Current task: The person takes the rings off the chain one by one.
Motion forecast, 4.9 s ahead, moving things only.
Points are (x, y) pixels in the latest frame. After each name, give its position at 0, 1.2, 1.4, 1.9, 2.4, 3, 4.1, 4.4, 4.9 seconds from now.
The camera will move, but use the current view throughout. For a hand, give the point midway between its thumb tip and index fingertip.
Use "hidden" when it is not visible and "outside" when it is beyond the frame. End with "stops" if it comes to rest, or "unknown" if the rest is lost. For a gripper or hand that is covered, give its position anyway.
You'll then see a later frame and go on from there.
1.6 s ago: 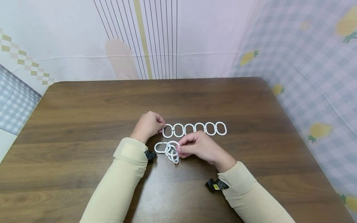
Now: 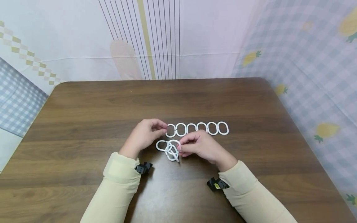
white plastic C-ring: (174, 147) (175, 139) (176, 140) (175, 142) (175, 145) (176, 145) (179, 142) (180, 141) (183, 138)
left hand: (168, 130) (173, 146) (173, 146) (171, 143) (169, 142) (166, 139) stops
right hand: (178, 149) (180, 141) (180, 141) (180, 143) (180, 146) (180, 147) (183, 143) (184, 142) (187, 138)

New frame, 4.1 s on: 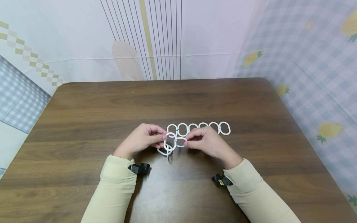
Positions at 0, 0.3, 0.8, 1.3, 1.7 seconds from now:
white plastic C-ring: (181, 142) (182, 141) (184, 138) (190, 134) hidden
right hand: (185, 143) (186, 143) (189, 138) (194, 133) unknown

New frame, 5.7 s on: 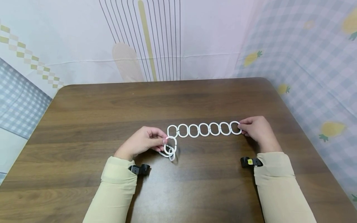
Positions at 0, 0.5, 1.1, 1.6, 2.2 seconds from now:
right hand: (239, 126) (239, 126) (238, 125) (225, 124) (204, 129)

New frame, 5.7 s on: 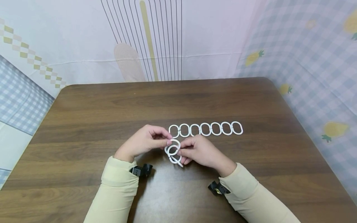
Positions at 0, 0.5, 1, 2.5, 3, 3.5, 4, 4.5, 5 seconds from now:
white plastic ring chain: (174, 153) (175, 154) (177, 155) (182, 152) (182, 152) (181, 151) (181, 152) (180, 153) (179, 154)
white plastic C-ring: (172, 147) (172, 149) (170, 149) (168, 143) (162, 133) stops
left hand: (173, 142) (173, 144) (173, 146) (169, 138) (162, 128) (159, 127) stops
right hand: (178, 153) (178, 151) (179, 151) (183, 148) (182, 148) (182, 148) (181, 148) (180, 148) (179, 150)

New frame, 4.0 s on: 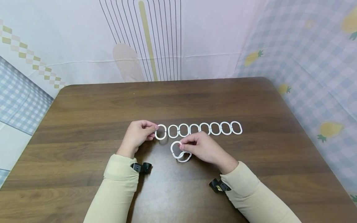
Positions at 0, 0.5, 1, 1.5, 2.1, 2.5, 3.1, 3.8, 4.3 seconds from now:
white plastic ring chain: (181, 152) (179, 153) (179, 154) (179, 154) (179, 154) (179, 154) (179, 154) (175, 152) (173, 153)
left hand: (158, 128) (159, 130) (159, 130) (160, 129) (161, 127) (160, 126) (163, 137) (171, 149) (173, 152)

